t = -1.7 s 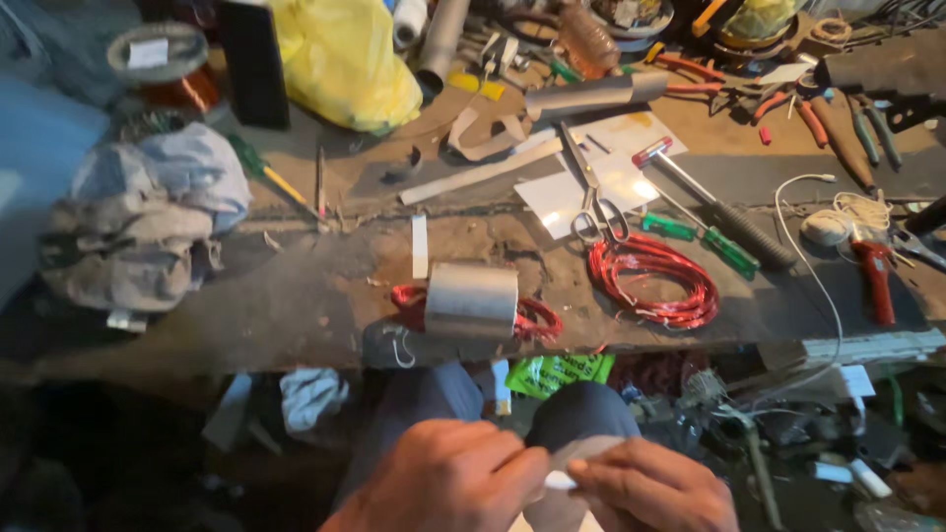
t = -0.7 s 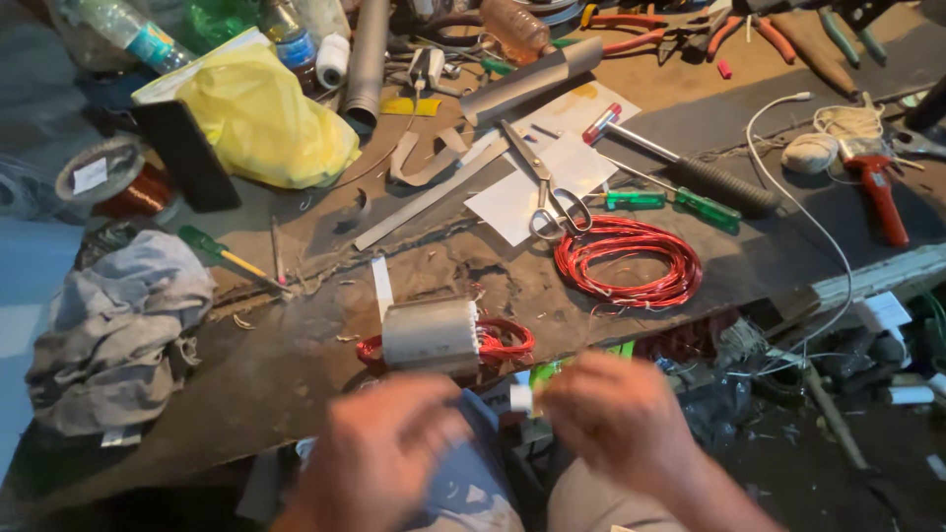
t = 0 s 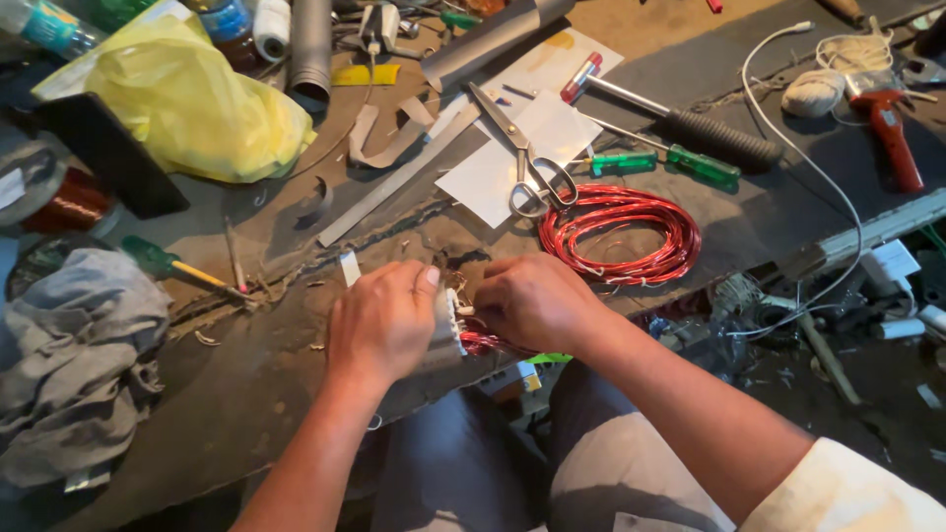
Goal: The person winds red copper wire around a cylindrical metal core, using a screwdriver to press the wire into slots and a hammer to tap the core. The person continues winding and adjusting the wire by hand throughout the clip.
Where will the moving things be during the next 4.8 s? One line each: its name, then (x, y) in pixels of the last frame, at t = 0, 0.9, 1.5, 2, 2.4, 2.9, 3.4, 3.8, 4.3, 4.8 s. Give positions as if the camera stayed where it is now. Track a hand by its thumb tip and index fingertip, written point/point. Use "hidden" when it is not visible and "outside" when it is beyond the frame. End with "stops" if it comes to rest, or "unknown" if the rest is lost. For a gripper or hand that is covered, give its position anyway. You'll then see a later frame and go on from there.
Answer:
cylindrical metal stator core with red wire winding: (414, 328) (415, 318) (431, 306) (427, 305) (420, 326) (415, 344) (418, 345) stops
left hand: (428, 266)/(422, 282) (434, 253)/(430, 265) (450, 242)/(445, 250) (446, 243)/(442, 255) (435, 272)/(434, 279) (360, 346)/(373, 351) (364, 350)/(381, 349) (358, 345)/(373, 318) (350, 359)/(360, 356) (344, 352)/(365, 331)
right hand: (481, 316)/(493, 312) (489, 308)/(491, 299) (499, 300)/(504, 291) (490, 298)/(492, 290) (484, 318)/(488, 311) (482, 333)/(487, 327) (456, 334)/(455, 326) (478, 328)/(475, 320) (470, 332)/(474, 326) (473, 320)/(473, 317)

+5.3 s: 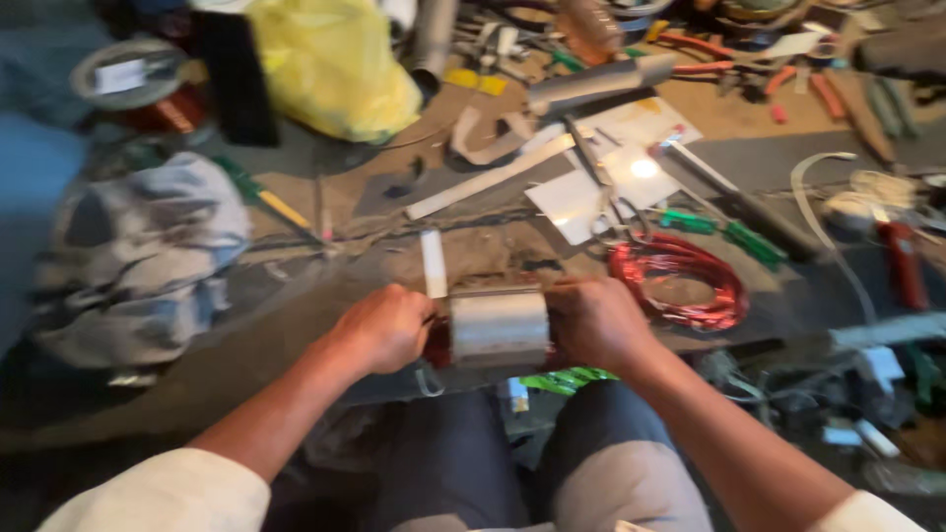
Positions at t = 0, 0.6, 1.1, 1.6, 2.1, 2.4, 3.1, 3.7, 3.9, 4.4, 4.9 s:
cylindrical metal stator core with red wire winding: (498, 327) (526, 321) (508, 320) (502, 304) (497, 307) (495, 314) (496, 321) (489, 325) (481, 328) stops
left hand: (423, 329)/(432, 327) (452, 315)/(471, 289) (449, 305)/(436, 306) (448, 290)/(447, 284) (447, 304)/(461, 285) (448, 307)/(439, 310) (445, 301)/(452, 279) (438, 307)/(453, 280) (431, 307)/(425, 306) (432, 309)/(431, 310) (420, 310)/(445, 276)
right hand: (550, 319)/(541, 310) (579, 318)/(580, 311) (519, 291)/(517, 265) (488, 271)/(487, 261) (472, 277)/(471, 264) (467, 293)/(465, 272) (559, 317)/(556, 304) (546, 314)/(549, 306) (540, 313)/(538, 289) (536, 312)/(532, 287) (562, 312)/(575, 322)

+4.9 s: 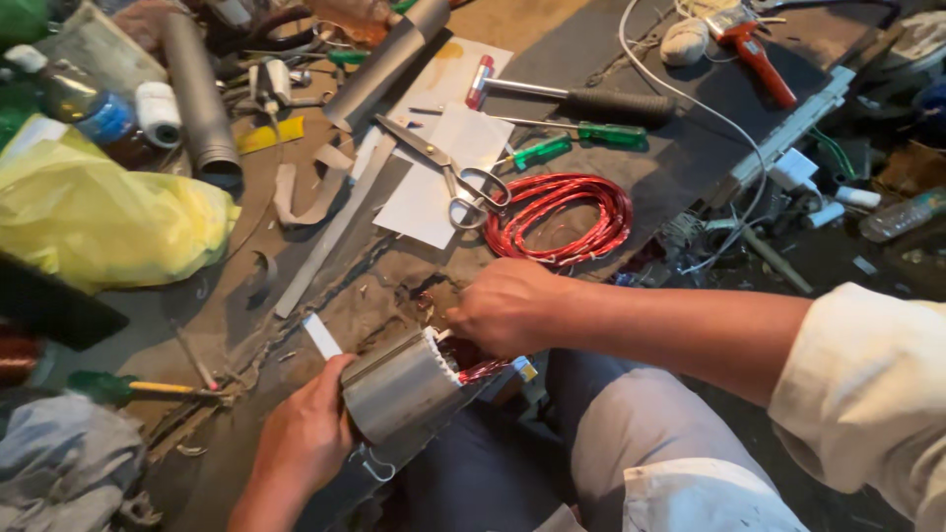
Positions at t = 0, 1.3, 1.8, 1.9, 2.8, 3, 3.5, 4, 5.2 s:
cylindrical metal stator core with red wire winding: (399, 386) (420, 358) (426, 352) (428, 352) (424, 352) (424, 352) (423, 347) stops
left hand: (341, 400)/(346, 352) (360, 381)/(360, 364) (371, 408)/(353, 358) (366, 402)/(356, 359) (360, 376)/(349, 354) (372, 399)/(356, 355) (354, 386)/(353, 389) (361, 383)/(367, 375) (361, 381)/(360, 384)
right hand: (462, 325)/(483, 323) (461, 319)/(426, 286) (475, 310)/(487, 300) (474, 313)/(480, 298) (476, 316)/(484, 293) (483, 311)/(483, 298) (463, 316)/(462, 289) (472, 311)/(435, 279) (488, 314)/(435, 270)

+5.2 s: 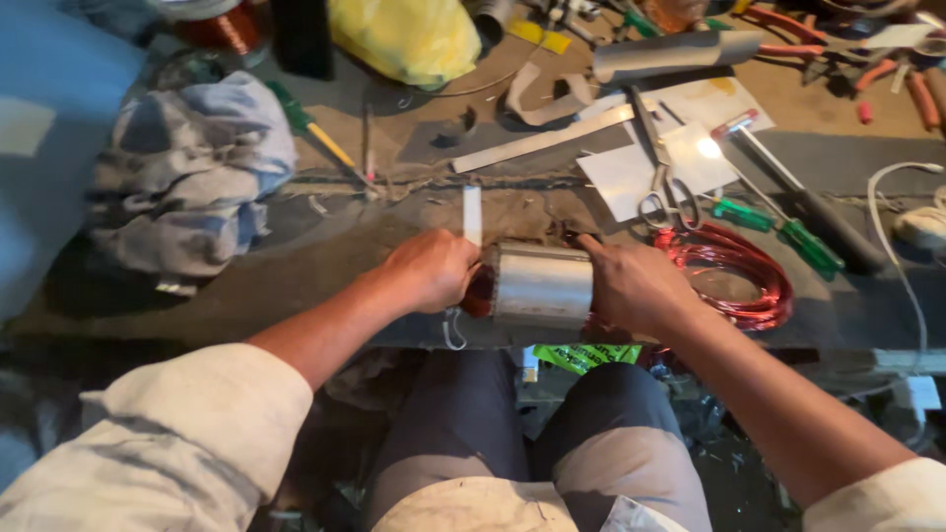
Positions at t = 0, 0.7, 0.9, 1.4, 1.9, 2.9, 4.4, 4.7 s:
cylindrical metal stator core with red wire winding: (542, 285) (535, 287) (533, 286) (536, 282) (538, 288) (581, 267) (564, 281) (557, 288)
left hand: (477, 270)/(468, 272) (474, 265)/(493, 239) (469, 265)/(485, 248) (471, 267)/(464, 271) (474, 267)/(492, 247) (494, 257)/(494, 245) (621, 283)/(595, 249) (618, 288)/(592, 259)
right hand: (601, 303)/(586, 238) (592, 285)/(600, 283) (590, 286)/(602, 284) (586, 281)/(581, 260) (592, 279)/(585, 265) (624, 267)/(629, 265) (618, 406)/(619, 393) (663, 360)/(657, 324)

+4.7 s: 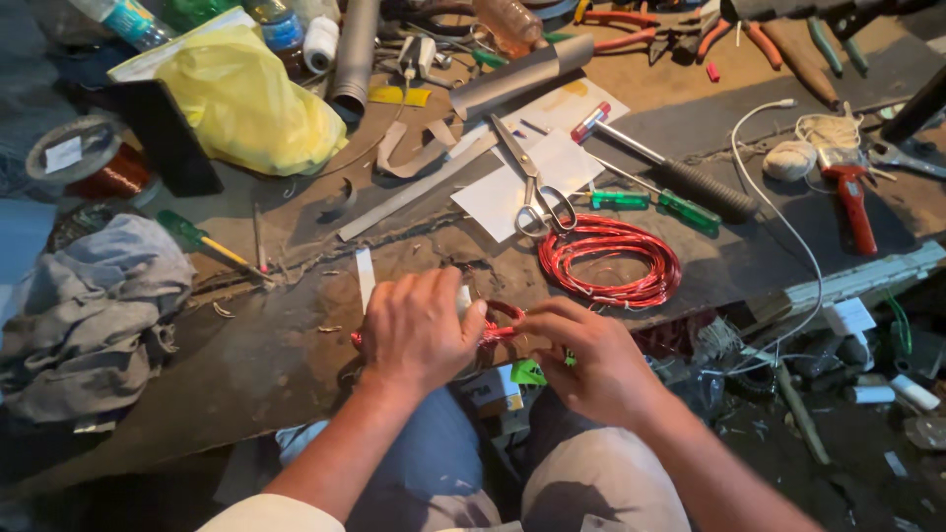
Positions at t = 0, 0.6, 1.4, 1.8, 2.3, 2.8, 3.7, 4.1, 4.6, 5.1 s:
cylindrical metal stator core with red wire winding: (426, 321) (422, 319) (426, 324) (403, 293) (409, 285) (404, 291) (407, 287) (407, 293) (391, 306) (423, 296)
left hand: (482, 304)/(453, 284) (468, 340)/(461, 292) (444, 358)/(465, 314) (414, 342)/(417, 294) (434, 370)/(432, 360) (435, 375)/(430, 377) (446, 366)/(439, 368) (443, 367)/(439, 372) (427, 256)/(413, 226) (458, 244)/(440, 245)
right hand: (543, 361)/(523, 328) (507, 383)/(497, 362) (493, 415)/(487, 401) (452, 392)/(454, 373) (465, 368)/(450, 352) (465, 382)/(466, 362) (480, 367)/(460, 346) (477, 366)/(463, 359) (522, 333)/(509, 319) (447, 437)/(438, 357)

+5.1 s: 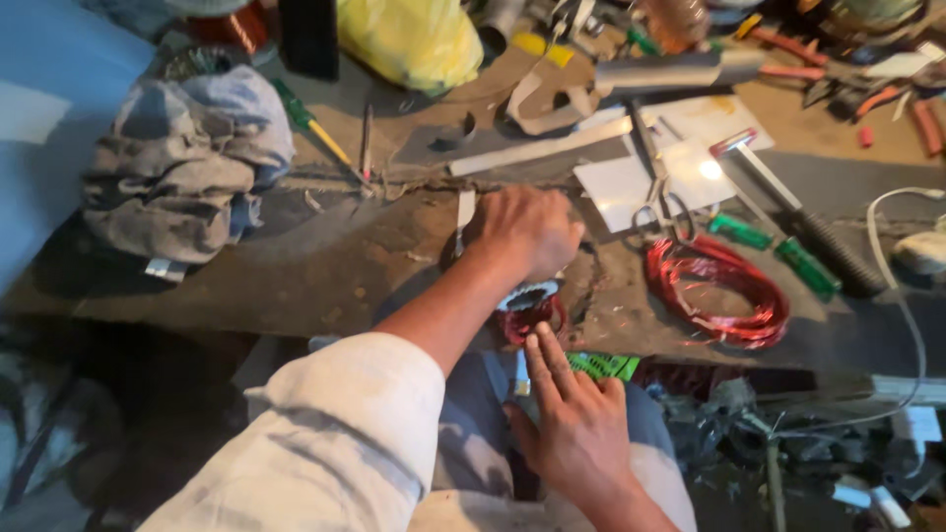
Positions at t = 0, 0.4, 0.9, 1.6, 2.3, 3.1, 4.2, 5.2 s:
cylindrical metal stator core with red wire winding: (520, 263) (514, 269) (499, 271) (513, 276) (515, 281) (517, 281) (530, 281) (524, 273)
left hand: (581, 225)/(555, 218) (552, 198)/(515, 186) (492, 215)/(471, 214) (458, 259)/(463, 257) (554, 265)/(557, 239) (548, 265)/(549, 243) (567, 254)/(561, 232) (543, 326)/(532, 323)
right hand: (509, 411)/(531, 331) (472, 438)/(517, 346) (519, 298)/(506, 288) (584, 282)/(572, 276) (499, 369)/(498, 350) (488, 365)/(503, 359) (527, 369)/(534, 365) (559, 378)/(555, 360)

